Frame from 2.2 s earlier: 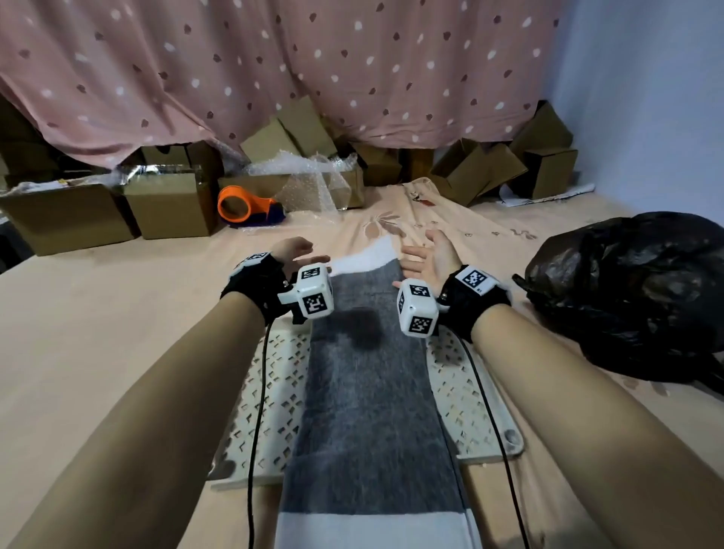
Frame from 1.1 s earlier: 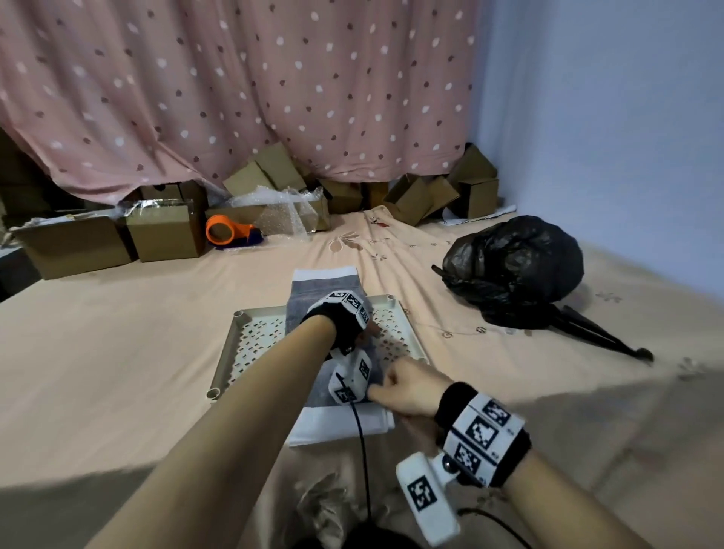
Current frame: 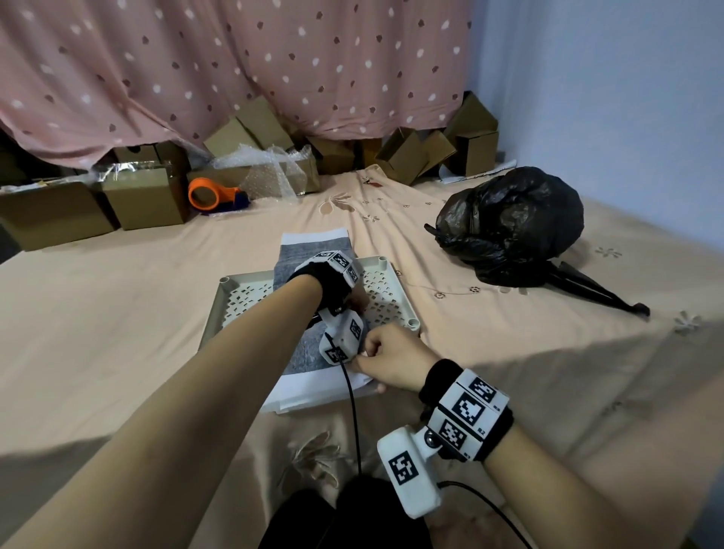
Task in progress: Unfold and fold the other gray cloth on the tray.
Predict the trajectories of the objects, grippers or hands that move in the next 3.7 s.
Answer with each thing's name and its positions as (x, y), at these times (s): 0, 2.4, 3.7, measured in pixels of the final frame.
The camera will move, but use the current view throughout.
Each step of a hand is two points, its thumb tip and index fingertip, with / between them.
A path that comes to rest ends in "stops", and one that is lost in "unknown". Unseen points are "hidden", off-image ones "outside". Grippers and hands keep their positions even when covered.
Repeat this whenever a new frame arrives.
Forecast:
gray and white cloth: (317, 308) (282, 315) (248, 322)
left hand: (358, 306)/(348, 308) (233, 309)/(218, 304) (96, 321)/(77, 331)
right hand: (347, 360)/(370, 360) (190, 369)/(205, 378) (81, 383)/(100, 376)

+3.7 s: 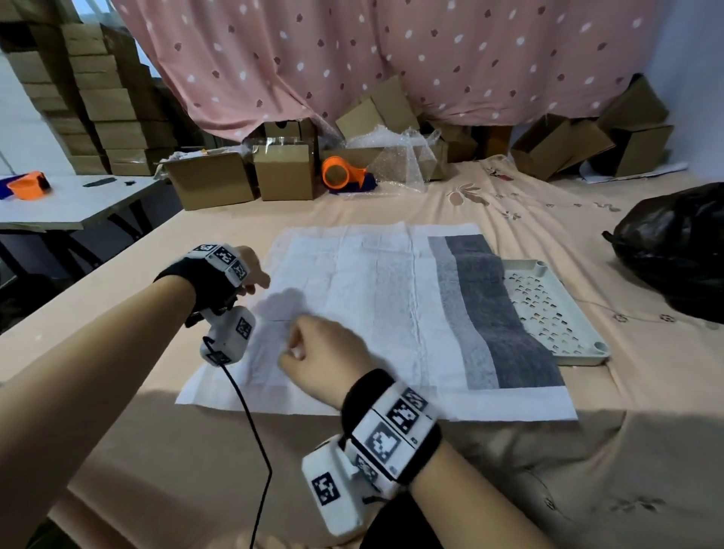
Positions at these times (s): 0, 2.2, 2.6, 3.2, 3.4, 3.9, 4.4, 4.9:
gray and white cloth: (385, 308) (418, 310) (442, 311) (426, 314) (427, 316) (424, 313) (431, 313) (444, 344)
left hand: (266, 286)/(253, 293) (613, 286)/(594, 289) (537, 303)/(531, 298) (485, 409)/(489, 335) (481, 398)/(474, 368) (360, 397)/(367, 366) (283, 393)/(298, 374) (243, 429)/(275, 411)
right hand: (281, 348)/(290, 343) (703, 377)/(706, 374) (566, 392)/(559, 353) (517, 440)/(506, 401) (527, 409)/(525, 399) (614, 416)/(591, 375) (703, 413)/(642, 368) outside/(689, 405)

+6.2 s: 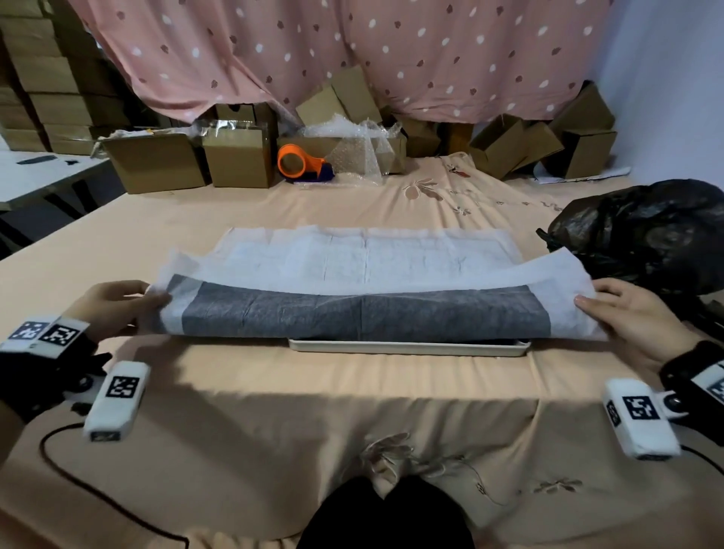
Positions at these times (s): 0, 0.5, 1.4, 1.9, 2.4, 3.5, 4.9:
gray and white cloth: (365, 290) (371, 295) (372, 295) (371, 293) (370, 294) (371, 298) (380, 305)
left hand: (164, 300)/(162, 309) (179, 321)/(168, 321) (350, 335)/(334, 301) (232, 343)/(229, 322) (192, 335)/(176, 315) (243, 234)/(245, 234) (324, 237)/(316, 233)
right hand: (583, 298)/(574, 289) (573, 319)/(576, 315) (426, 354)/(432, 315) (509, 349)/(524, 312) (548, 353)/(560, 327) (470, 238)/(469, 229) (425, 232)/(439, 227)

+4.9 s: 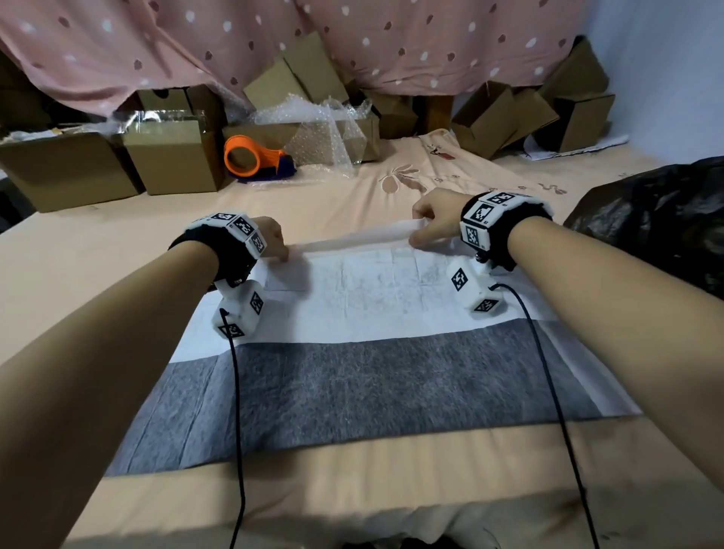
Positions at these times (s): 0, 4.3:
gray and white cloth: (362, 334) (318, 353)
left hand: (283, 256)/(274, 251) (96, 361)/(98, 362)
right hand: (410, 242)/(427, 233) (433, 340)/(452, 326)

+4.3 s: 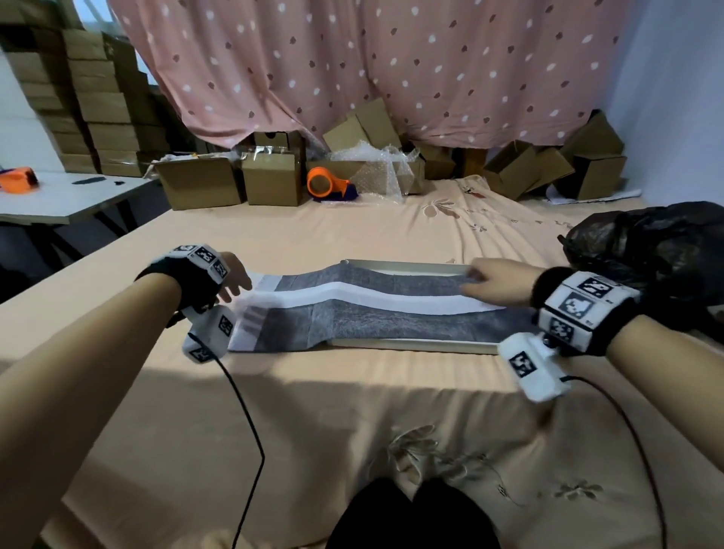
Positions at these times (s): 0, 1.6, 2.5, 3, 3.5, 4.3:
gray and white cloth: (379, 303) (414, 300) (462, 305) (462, 304) (452, 301) (452, 301)
left hand: (243, 289)/(242, 291) (284, 229)/(273, 229) (370, 262)/(366, 273) (355, 276)/(357, 287) (327, 296)/(331, 302) (322, 250)/(325, 257)
right hand: (459, 289)/(472, 288) (234, 330)/(265, 316) (373, 319)/(383, 325) (391, 292)/(401, 298) (400, 286)/(387, 295) (397, 252)/(382, 269)

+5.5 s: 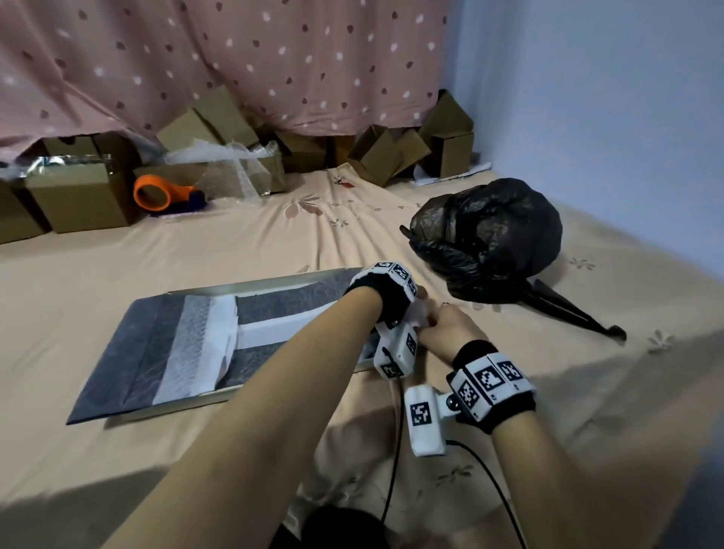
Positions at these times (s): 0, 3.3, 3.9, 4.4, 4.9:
gray and white cloth: (260, 336) (228, 334) (227, 338) (228, 341) (218, 302)
left hand: (413, 308)/(411, 291) (269, 372)/(269, 352) (126, 342)/(108, 352) (119, 335)/(112, 339) (111, 277)/(119, 290)
right hand: (414, 331)/(417, 328) (283, 379)/(300, 359) (320, 310)/(327, 305) (318, 319)/(325, 312) (307, 268)/(314, 269)

